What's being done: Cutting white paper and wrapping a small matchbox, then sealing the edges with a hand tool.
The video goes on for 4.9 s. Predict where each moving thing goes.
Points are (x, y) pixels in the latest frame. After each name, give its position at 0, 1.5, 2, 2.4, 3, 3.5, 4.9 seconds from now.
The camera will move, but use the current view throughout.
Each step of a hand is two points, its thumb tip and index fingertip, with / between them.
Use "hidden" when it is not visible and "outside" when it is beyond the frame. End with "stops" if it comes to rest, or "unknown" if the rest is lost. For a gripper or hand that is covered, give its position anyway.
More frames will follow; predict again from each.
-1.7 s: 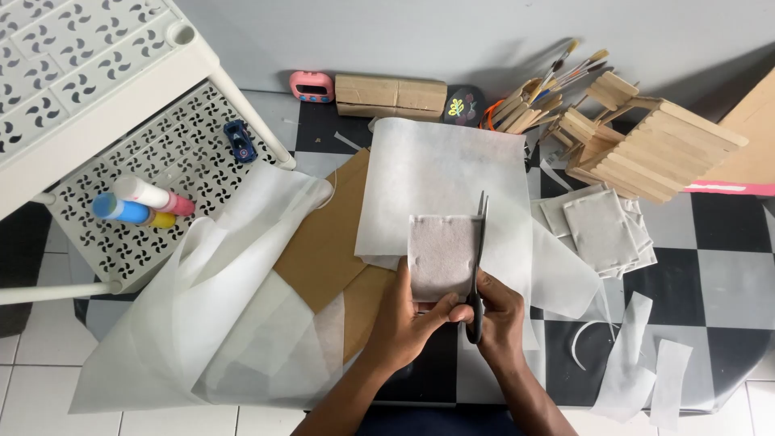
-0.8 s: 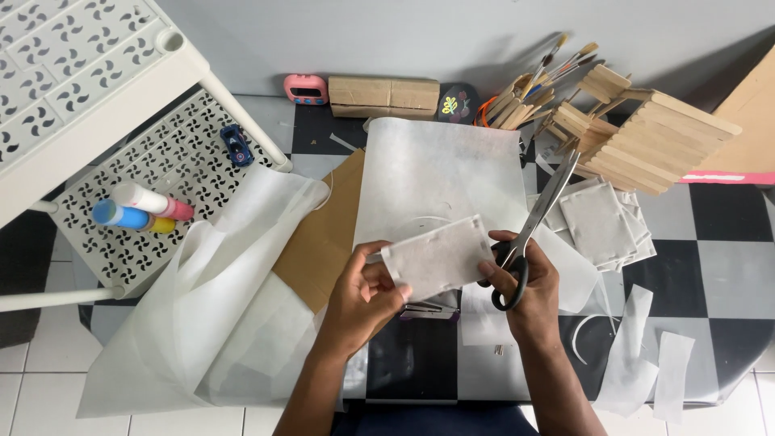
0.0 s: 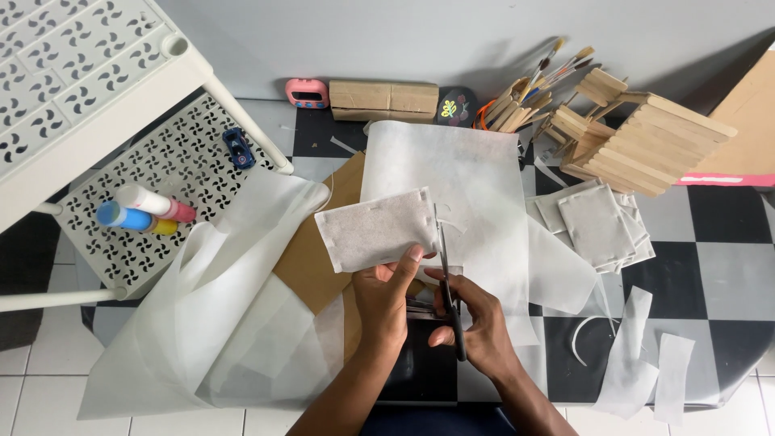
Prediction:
black-handled scissors: (449, 288) (446, 286) (451, 279) (472, 270) (469, 278) (492, 267) (445, 299)
small paper-covered cardboard piece with red printed back: (377, 231) (382, 241) (393, 251) (386, 254) (385, 244) (423, 252) (382, 225)
left hand: (418, 248)/(416, 242) (423, 258)/(430, 268) (433, 271)/(439, 272) (425, 272)/(422, 261) (406, 279)/(409, 271) (430, 293)/(424, 255) (417, 263)/(400, 239)
right hand: (436, 340)/(428, 272) (427, 330)/(432, 267) (431, 321)/(433, 289) (456, 311)/(449, 294) (451, 327)/(458, 310) (452, 291)/(457, 262) (428, 346)/(427, 279)

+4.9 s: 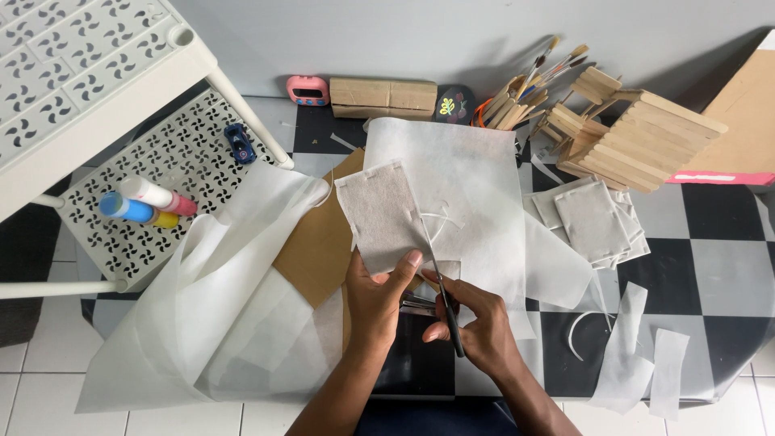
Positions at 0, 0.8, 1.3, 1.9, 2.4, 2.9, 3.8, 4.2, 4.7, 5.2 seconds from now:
black-handled scissors: (443, 291) (446, 287) (454, 280) (457, 275) (462, 270) (520, 246) (440, 281) (439, 279) stops
small paper-covered cardboard piece with red printed back: (381, 217) (398, 230) (416, 243) (423, 254) (428, 262) (436, 268) (371, 226) (373, 229) (372, 230) (380, 236)
left hand: (415, 253)/(399, 231) (425, 267)/(409, 237) (439, 280)/(427, 261) (443, 290)/(433, 268) (445, 298)/(442, 297) (413, 306)/(406, 266) (408, 243)/(409, 239) (409, 247)/(406, 239) (408, 249)/(403, 241) (415, 256)/(418, 258)
right hand: (426, 336)/(426, 272) (427, 334)/(430, 276) (431, 325)/(443, 298) (433, 321)/(446, 289) (438, 311)/(448, 262) (477, 270)/(483, 240) (423, 329)/(423, 268) (417, 328)/(423, 265) (415, 327)/(424, 265) (418, 319)/(431, 261)

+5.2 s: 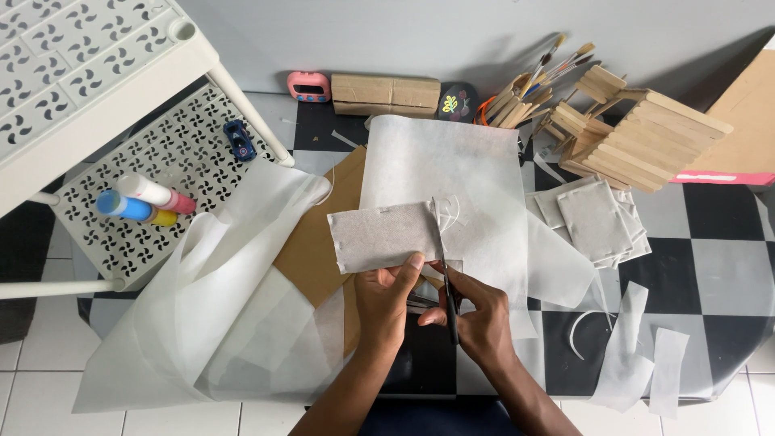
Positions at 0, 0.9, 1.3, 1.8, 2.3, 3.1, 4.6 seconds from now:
black-handled scissors: (447, 276) (455, 266) (524, 254) (545, 260) stops
small paper-covered cardboard piece with red printed back: (384, 236) (397, 250) (376, 224) (375, 229) (375, 234) (364, 228) (508, 273)
left hand: (419, 256)/(422, 258) (428, 268)/(405, 302) (388, 258)/(380, 236) (372, 256)/(368, 242) (366, 246)/(367, 246) (355, 238)/(362, 239) (441, 282)/(432, 272)
right hand: (422, 320)/(434, 261) (425, 305)/(445, 268) (506, 280)/(532, 259) (525, 278)/(557, 255) (521, 265)/(531, 236) (461, 288)/(452, 285) (535, 279)/(517, 287)

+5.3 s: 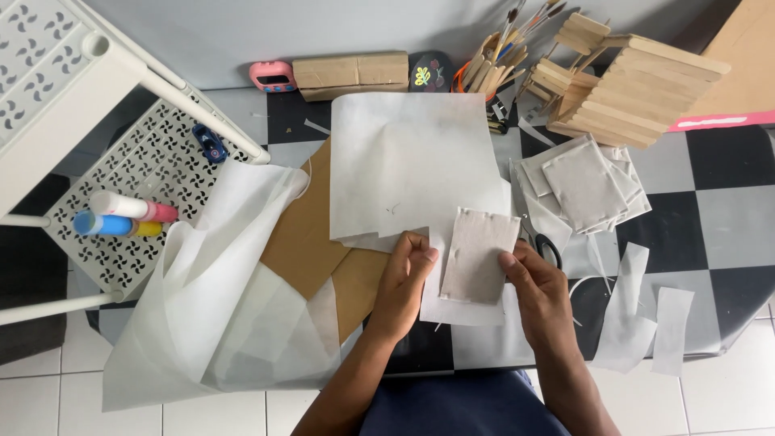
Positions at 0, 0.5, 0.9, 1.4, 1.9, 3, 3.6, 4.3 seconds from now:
small paper-covered cardboard piece with red printed back: (480, 257) (457, 269) (453, 272) (508, 245) (453, 259) (446, 267) (439, 271) (437, 275)
flat white paper sheet: (415, 168) (405, 166) (403, 165) (387, 169) stops
left hand: (430, 252)/(427, 257) (456, 265)/(456, 257) (450, 267)/(453, 242) (413, 248)/(425, 227) (426, 246)/(441, 228) (443, 266)/(440, 234) (436, 263)/(437, 238) (431, 261)/(428, 240)
right hand: (509, 258)/(498, 276) (478, 271)/(495, 237) (472, 278)/(495, 228) (513, 256)/(532, 235) (470, 261)/(467, 236) (461, 287)/(481, 226) (454, 291)/(465, 241) (453, 292)/(456, 257)

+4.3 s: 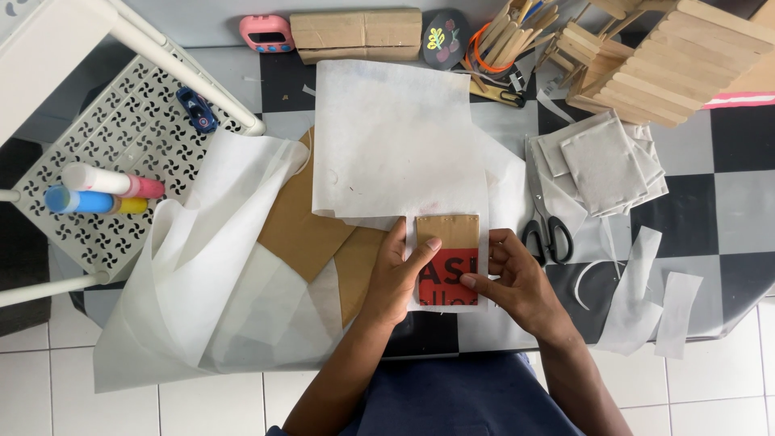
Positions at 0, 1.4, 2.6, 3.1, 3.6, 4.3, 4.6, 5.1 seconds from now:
black-handled scissors: (545, 216) (545, 216) (545, 216) (545, 216) (545, 216) (535, 225) (538, 218) (587, 265)
small paper-covered cardboard piece with red printed back: (447, 260) (444, 260) (440, 272) (435, 277) (438, 277) (434, 287) stops
flat white paper sheet: (397, 144) (394, 144) (419, 152) (437, 165) (437, 156) (416, 159) (417, 161) (411, 158)
left hand: (442, 246)/(439, 224) (443, 244)/(439, 225) (432, 258)/(436, 236) (436, 252)/(433, 217) (437, 252)/(442, 226) (439, 265)/(449, 235) (428, 263)/(442, 240) (423, 258)/(437, 245)
right hand: (463, 278)/(467, 242) (462, 276)/(463, 242) (439, 236)/(435, 215) (459, 239)/(451, 214) (460, 229)/(455, 212) (533, 252)/(550, 224) (546, 252)/(548, 213) (607, 313)/(575, 263)

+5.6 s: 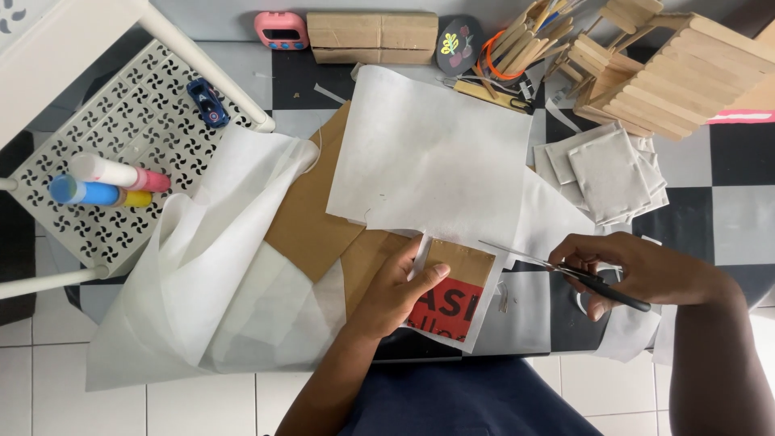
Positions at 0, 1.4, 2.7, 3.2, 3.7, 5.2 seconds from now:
black-handled scissors: (567, 271) (556, 264) (542, 259) (536, 257) (535, 258) (519, 255)
small paper-covered cardboard piece with red printed back: (451, 291) (451, 290) (452, 291) (453, 292) (457, 294) (463, 302)
left hand: (446, 264)/(455, 260) (447, 265)/(459, 260) (447, 265)/(450, 272) (446, 267)/(440, 279) (452, 270)/(442, 281) (460, 278)/(453, 288)
right hand: (576, 316)/(550, 277) (569, 294)/(546, 277) (559, 292)/(539, 272) (555, 286)/(532, 270) (554, 298)/(530, 275) (541, 300)/(529, 270)

